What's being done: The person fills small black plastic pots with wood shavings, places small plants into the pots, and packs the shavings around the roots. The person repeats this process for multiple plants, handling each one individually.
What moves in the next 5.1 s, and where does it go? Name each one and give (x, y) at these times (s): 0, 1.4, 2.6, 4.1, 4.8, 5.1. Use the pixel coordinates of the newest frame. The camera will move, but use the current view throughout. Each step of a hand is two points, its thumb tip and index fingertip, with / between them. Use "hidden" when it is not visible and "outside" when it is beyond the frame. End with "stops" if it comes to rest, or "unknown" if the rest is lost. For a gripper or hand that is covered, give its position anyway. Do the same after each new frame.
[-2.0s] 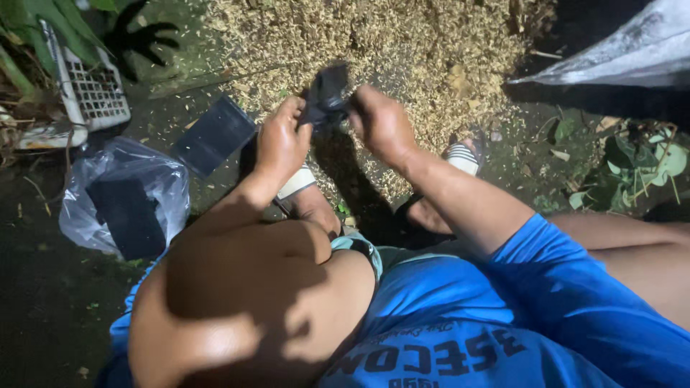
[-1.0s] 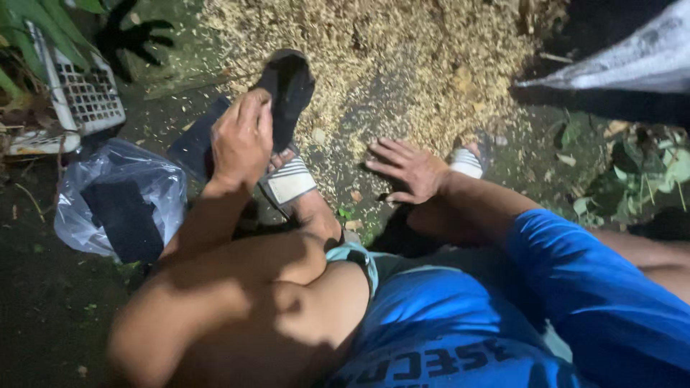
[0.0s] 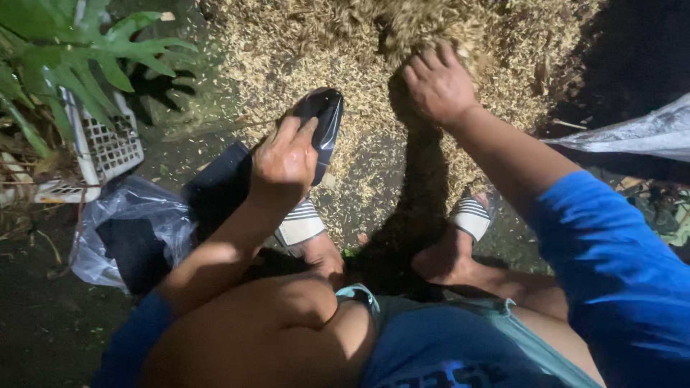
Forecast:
black plastic bag pot: (319, 127) (399, 151) (363, 179) (314, 129) (370, 161) (362, 172)
left hand: (311, 146)/(314, 121) (373, 167)/(375, 127) (343, 163)/(347, 157) (293, 145)/(291, 98) (350, 166)/(356, 147) (364, 199)/(366, 188)
right hand: (414, 86)/(404, 58) (414, 129)/(406, 133) (432, 149)/(470, 115) (362, 222)/(341, 201) (389, 204)/(378, 177) (386, 226)/(369, 201)

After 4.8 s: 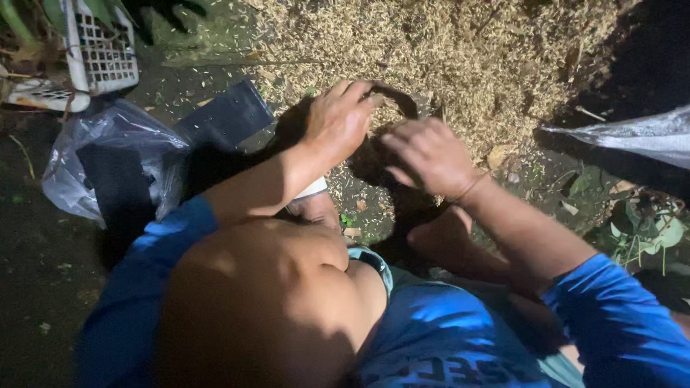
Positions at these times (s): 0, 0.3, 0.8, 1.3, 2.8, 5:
black plastic bag pot: (390, 111) (379, 123) (380, 109) (384, 110) (373, 116) (393, 101)
left hand: (368, 114)/(378, 94) (377, 151)/(380, 141) (360, 136)/(368, 115) (357, 108)/(360, 92) (370, 133)/(382, 113) unknown
right hand: (402, 160)/(396, 129) (393, 185)/(380, 156) (376, 149)/(368, 129) (409, 135)/(407, 121) (379, 152)/(378, 132) (428, 163)/(447, 107)

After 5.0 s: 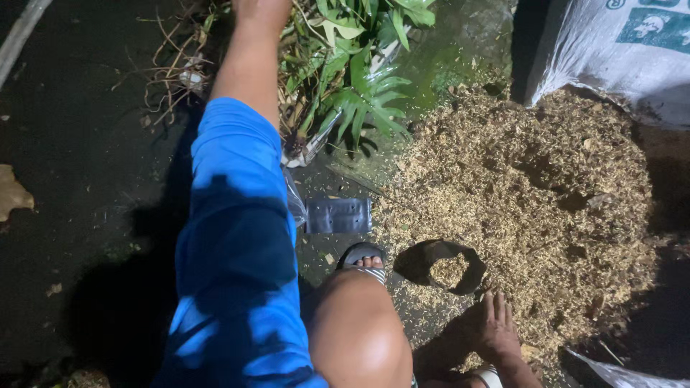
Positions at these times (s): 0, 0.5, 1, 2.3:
plant cutting with pale leaves: (334, 26) (342, 24) (355, 22) (363, 206)

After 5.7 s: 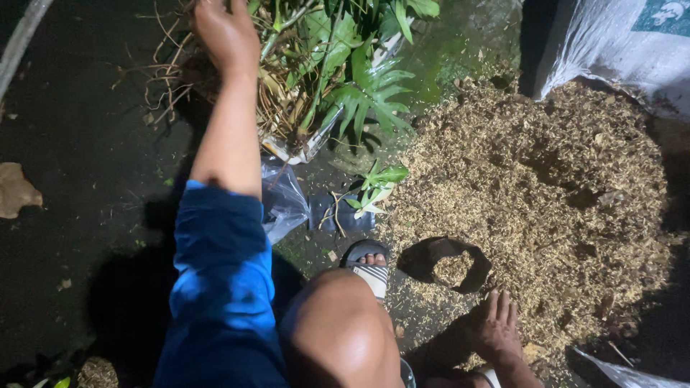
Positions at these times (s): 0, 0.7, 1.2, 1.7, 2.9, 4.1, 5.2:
left hand: outside (245, 16)/(238, 15) (276, 67)/(266, 55) (333, 96)/(326, 89) (260, 27)/(242, 9) (349, 185)/(346, 177) (409, 277)/(408, 252)
right hand: (463, 326)/(493, 294) (464, 323)/(497, 291) (461, 322)/(497, 290) (464, 326)/(498, 291) (461, 321)/(494, 284) (488, 303)/(500, 292) (465, 278)/(471, 275)

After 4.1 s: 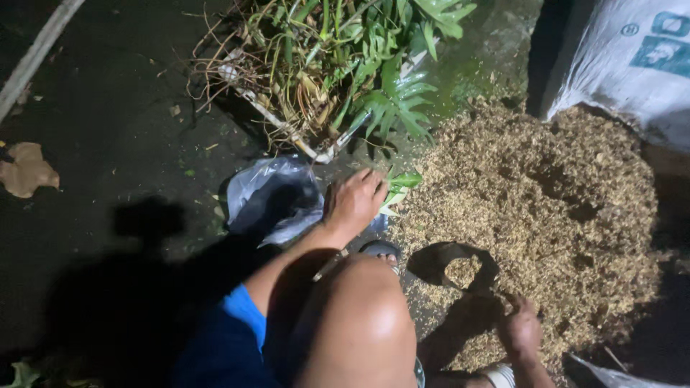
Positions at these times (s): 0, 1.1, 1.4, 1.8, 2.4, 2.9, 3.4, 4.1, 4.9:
long-stemmed cutting with green leaves: (399, 181) (399, 181) (399, 181) (399, 181) (399, 181) (388, 196) (377, 199) (410, 195) (563, 278)
left hand: (385, 182)/(381, 174) (425, 276)/(422, 253) (434, 275)/(429, 247) (454, 260)/(454, 255) (360, 199)/(353, 190) (359, 216)/(357, 209) (352, 199)/(345, 194) (376, 190)/(373, 189) (503, 245)/(501, 240)
right hand: (495, 306)/(506, 297) (475, 281)/(479, 279) (479, 281)/(488, 275) (454, 286)/(458, 268) (494, 300)/(499, 283) (491, 308)/(503, 285) (486, 301)/(497, 281) (491, 292)/(501, 278) (496, 287)/(499, 283)

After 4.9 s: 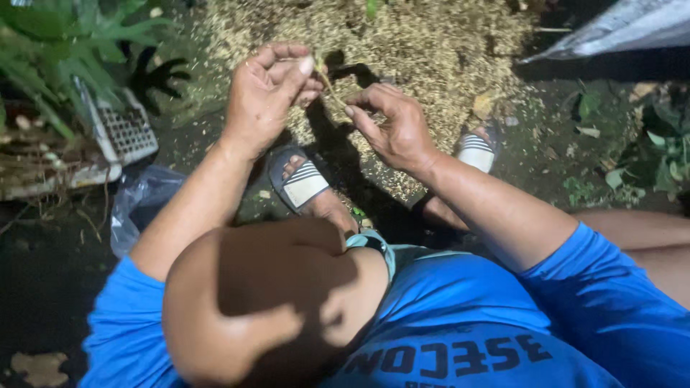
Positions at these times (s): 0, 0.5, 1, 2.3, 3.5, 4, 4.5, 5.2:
long-stemmed cutting with green leaves: (323, 71) (401, 60) (507, 22) (465, 24) outside (281, 13) (277, 25) (288, 48)
left hand: (305, 65)/(306, 56) (386, 47)/(383, 49) outside/(492, 4) (460, 14)/(448, 22) outside outside (255, 19)/(280, 21) (268, 36)/(290, 35)
right hand: (349, 112)/(349, 103) (427, 96)/(428, 79) (678, 18)/(670, 24) (505, 109)/(521, 90) unknown

